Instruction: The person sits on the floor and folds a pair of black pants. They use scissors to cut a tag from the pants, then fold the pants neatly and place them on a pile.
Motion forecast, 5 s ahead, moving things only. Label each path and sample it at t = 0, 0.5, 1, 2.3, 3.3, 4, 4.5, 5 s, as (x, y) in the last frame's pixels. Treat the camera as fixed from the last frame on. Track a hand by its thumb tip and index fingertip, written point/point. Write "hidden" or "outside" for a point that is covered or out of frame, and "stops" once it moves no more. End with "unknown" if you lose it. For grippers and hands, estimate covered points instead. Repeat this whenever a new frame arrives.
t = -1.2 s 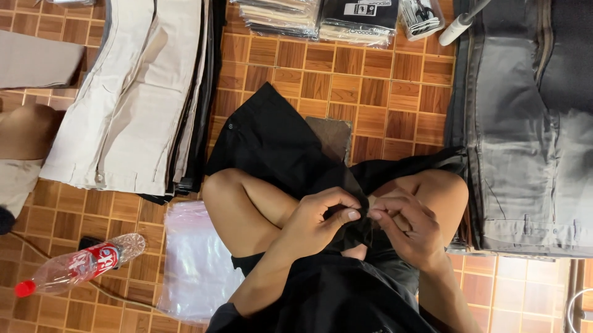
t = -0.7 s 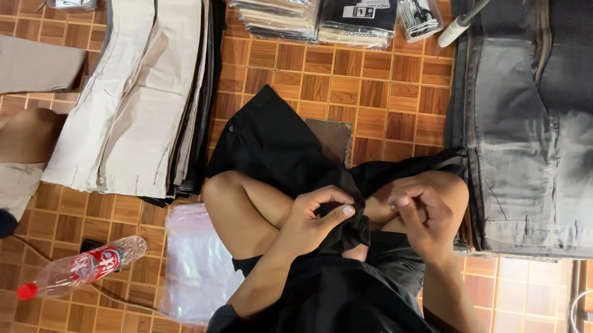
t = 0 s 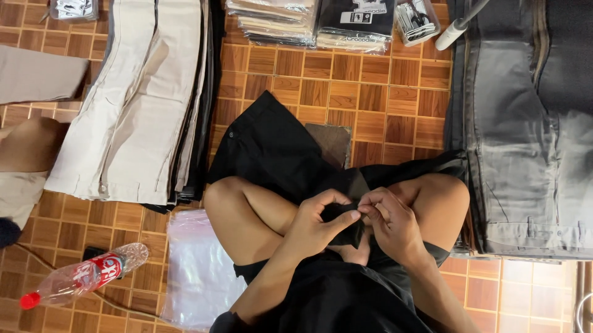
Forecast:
black pants: (298, 171) (298, 154) (308, 139) (318, 132) (288, 114) (293, 148) stops
black-handled scissors: (417, 20) (417, 20) (417, 20) (414, 58) (453, 44) (374, 202) (371, 201) (367, 199)
clear plastic tub of tags: (416, 21) (416, 21) (416, 21) (420, 38) stops
left hand: (357, 216)/(353, 211) (348, 191)/(346, 189) (325, 168)/(329, 166) (340, 151)/(345, 149) (317, 131)/(326, 133) (332, 173)/(338, 172) (333, 179)/(341, 178) (335, 180)/(343, 178)
right hand: (362, 203)/(359, 206) (355, 181)/(355, 182) (409, 58)/(418, 36) (421, 54)/(423, 52) (445, 45)/(452, 51) (369, 220)/(380, 206) (365, 221)/(377, 205) (370, 218)/(372, 197)

